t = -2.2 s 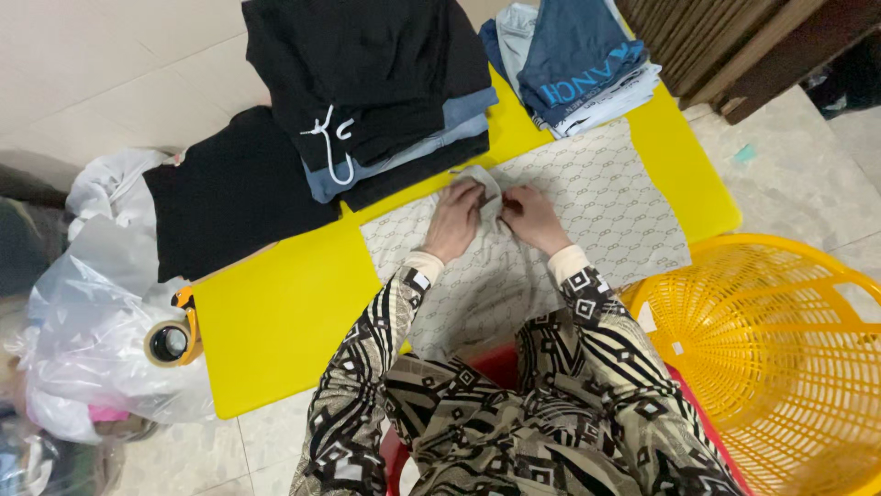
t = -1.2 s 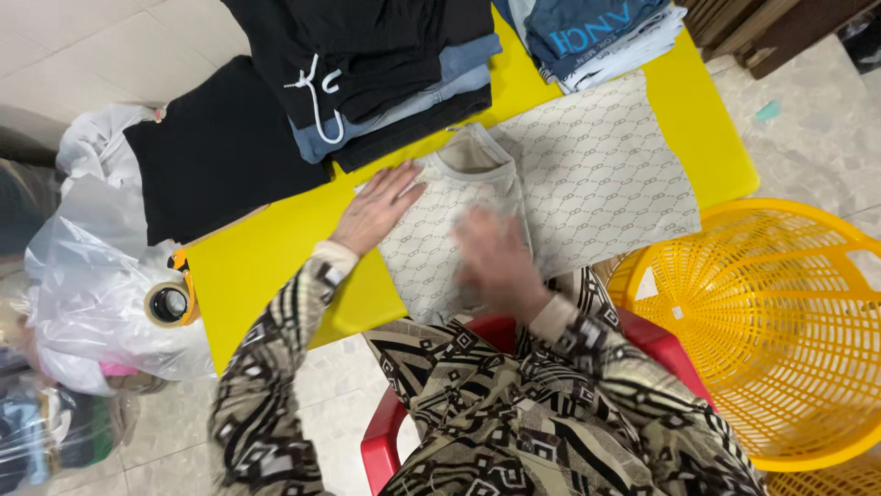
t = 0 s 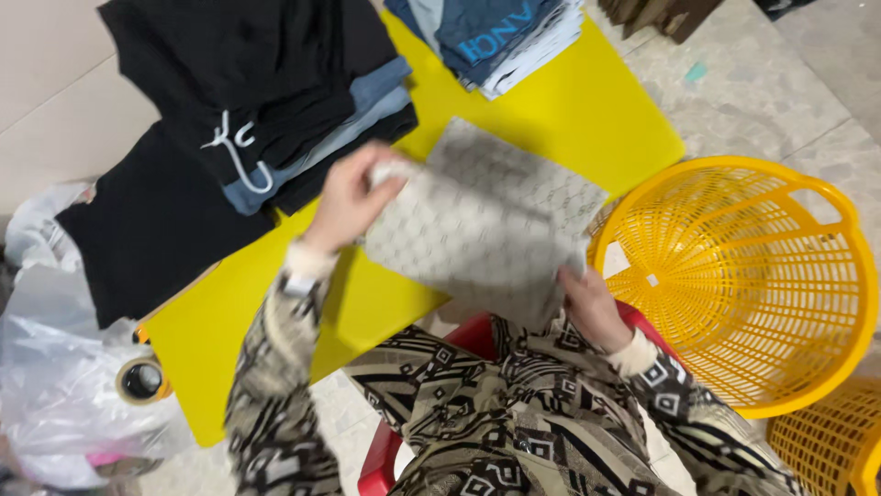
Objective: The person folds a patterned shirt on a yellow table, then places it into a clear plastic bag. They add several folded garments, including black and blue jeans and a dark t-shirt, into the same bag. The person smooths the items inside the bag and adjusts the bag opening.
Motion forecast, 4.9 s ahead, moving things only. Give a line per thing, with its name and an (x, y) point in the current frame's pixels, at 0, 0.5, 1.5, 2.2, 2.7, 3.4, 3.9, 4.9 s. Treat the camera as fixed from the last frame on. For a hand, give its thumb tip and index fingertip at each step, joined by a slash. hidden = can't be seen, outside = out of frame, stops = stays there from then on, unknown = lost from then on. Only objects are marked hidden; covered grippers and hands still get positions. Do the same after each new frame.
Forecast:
cream patterned shirt: (482, 225) (498, 221) (238, 377) (92, 233) (73, 234) stops
left hand: (401, 183)/(398, 162) (441, 173)/(431, 136) (180, 407)/(155, 365) (73, 273)/(33, 269) unknown
right hand: (562, 272)/(546, 275) (555, 241)/(573, 219) (341, 305)/(323, 259) (193, 276)/(146, 240) (284, 286)/(251, 261) (457, 281)/(447, 283) (454, 307)/(442, 306) (341, 420)/(324, 416)

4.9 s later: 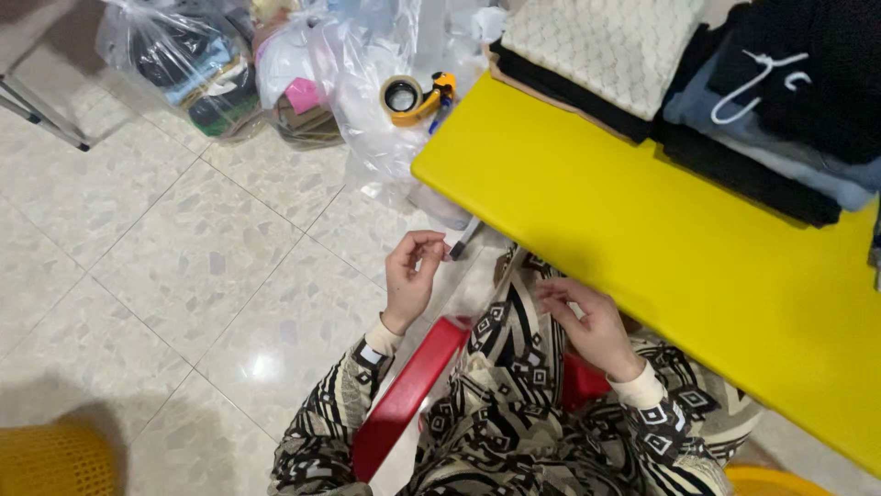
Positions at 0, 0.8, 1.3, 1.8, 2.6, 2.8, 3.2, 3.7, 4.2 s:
blue marker pen: (440, 118) (440, 118) (440, 118) (445, 126) (401, 128) (502, 190) (783, 259) (831, 254) (827, 261)
left hand: (438, 244)/(440, 237) (392, 194)/(393, 188) (343, 151)/(319, 137) (407, 98)/(408, 102) (392, 125)/(396, 139) (480, 210)/(481, 206) (689, 277)/(706, 248) (389, 145)/(385, 136) (397, 114)/(394, 101)
right hand: (550, 302)/(542, 284) (548, 257)/(543, 239) (460, 134)/(452, 114) (481, 114)/(474, 94) (550, 192)/(550, 176) (564, 219)/(566, 203) (772, 257)/(778, 269) (801, 266)/(818, 299) (586, 258)/(609, 223)

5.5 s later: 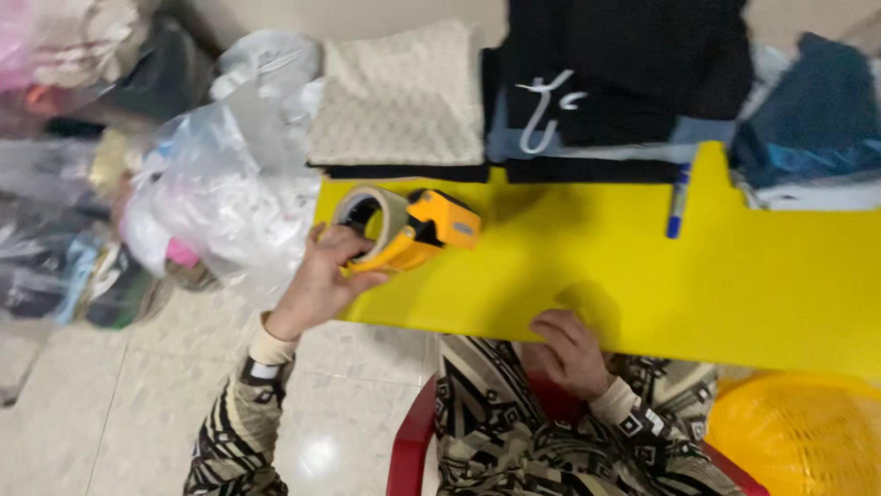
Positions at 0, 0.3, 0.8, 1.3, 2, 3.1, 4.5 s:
orange tape dispenser with tape roll: (399, 229) (750, 293) (827, 291) (843, 306) stops
large clear plastic bag: (231, 193) (231, 193) (231, 193) (231, 193) (255, 223) (428, 289) (522, 321)
left hand: (384, 278)/(374, 251) (684, 320)/(687, 295) (773, 307)/(774, 302) (546, 329)/(551, 301) (256, 286)/(249, 280) (532, 409)/(536, 393) (405, 364)/(416, 331)
right hand: (532, 340)/(534, 320) (664, 423)/(672, 398) (825, 444)/(819, 418) (589, 369)/(588, 322) (423, 340)/(417, 303) (629, 306)/(647, 272) (731, 344)/(709, 320)

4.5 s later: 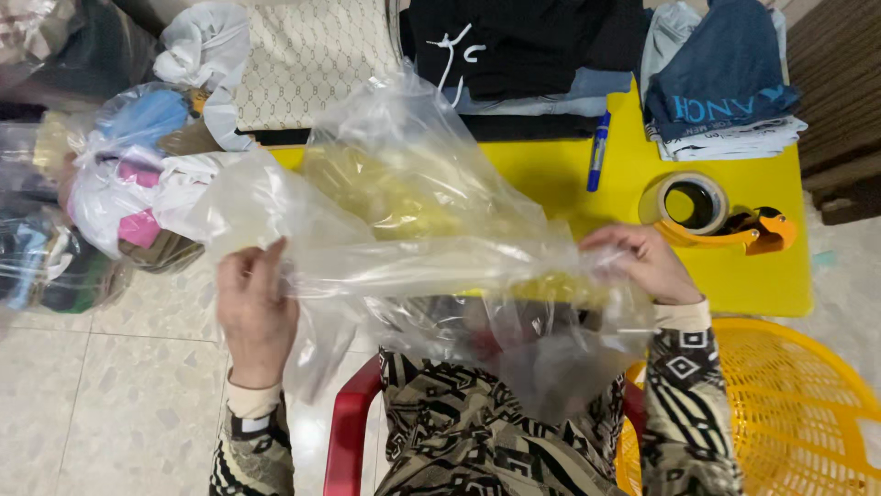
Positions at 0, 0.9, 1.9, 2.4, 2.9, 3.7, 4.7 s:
large clear plastic bag: (420, 248) (502, 269) (551, 284) (526, 266) (517, 282) (491, 260) (479, 296)
left hand: (290, 279)/(293, 245) (457, 277)/(472, 179) (494, 97)/(493, 113) (505, 368)/(557, 319) (287, 296)/(321, 275) (403, 370)/(368, 342) (319, 385)/(328, 363)
right hand: (609, 257)/(592, 238) (542, 292)/(566, 269) (787, 331)/(808, 312) (654, 223)/(648, 204) (719, 217)/(736, 190) (399, 191)/(402, 182) (476, 161)/(472, 164)

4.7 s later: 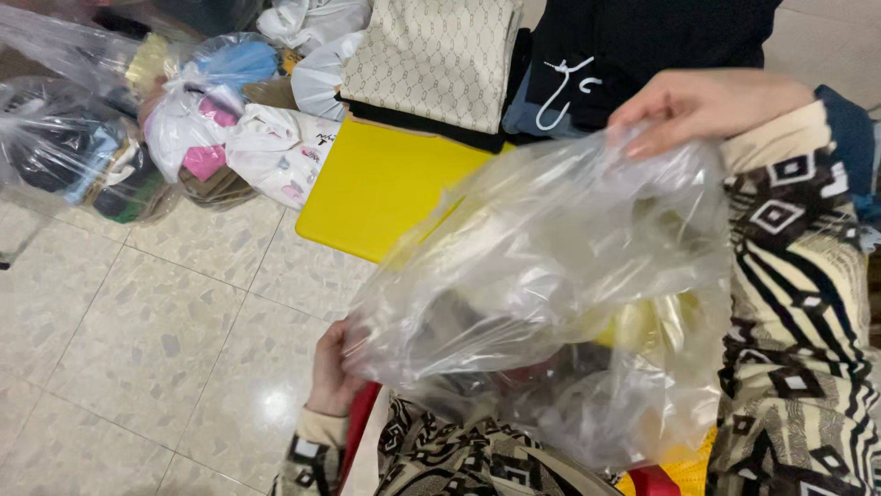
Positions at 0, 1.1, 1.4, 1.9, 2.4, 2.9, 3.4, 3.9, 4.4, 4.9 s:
large clear plastic bag: (557, 296) (517, 269) (507, 229) (513, 243) (522, 257) (517, 253) (516, 247) (523, 263) (515, 248) (522, 248)
left hand: (363, 329)/(374, 312) (280, 190)/(268, 150) (440, 252)/(433, 220) (442, 306)/(446, 298) (397, 166)/(422, 138) (432, 219)/(457, 171) (491, 222)/(518, 171) (489, 225)/(510, 183) (522, 232)/(534, 195) (521, 226)/(536, 184)
right hand: (611, 165)/(599, 167) (644, 318)/(612, 290) (518, 245)/(499, 202) (556, 170)/(548, 151) (623, 320)/(610, 316) (532, 218)/(523, 169) (560, 271)/(553, 227) (636, 284)/(614, 250) (636, 287)/(630, 251) (651, 370)/(632, 310)

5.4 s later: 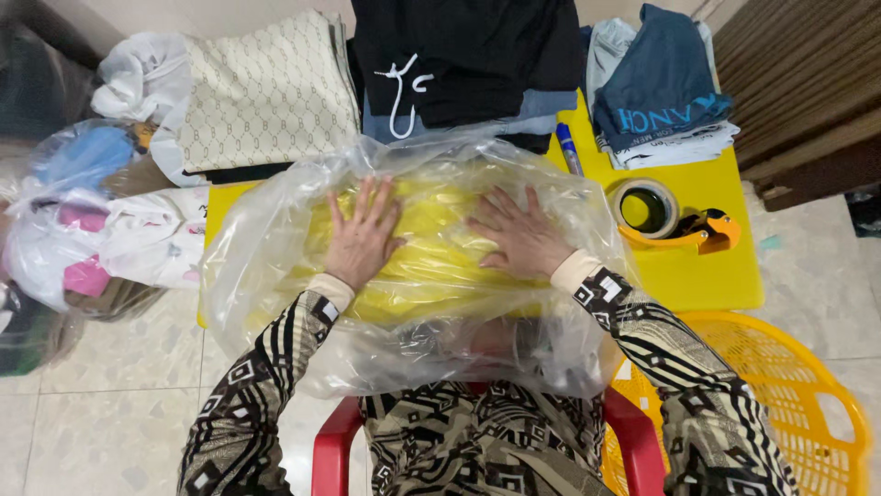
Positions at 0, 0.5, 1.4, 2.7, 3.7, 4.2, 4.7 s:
folded black garment with white drawstring: (465, 58) (465, 58) (465, 58) (465, 58) (460, 35) stops
left hand: (405, 240)/(397, 195) (372, 213)/(360, 181) (414, 267)/(412, 225) (384, 244)/(357, 201) (376, 69)/(379, 79) (380, 16)/(385, 46) (413, 21)/outside
right hand: (487, 262)/(468, 215) (508, 250)/(493, 219) (491, 232)/(478, 193) (484, 307)/(464, 261) (558, 41)/(564, 55) outside/(529, 13) (521, 30)/(514, 16)

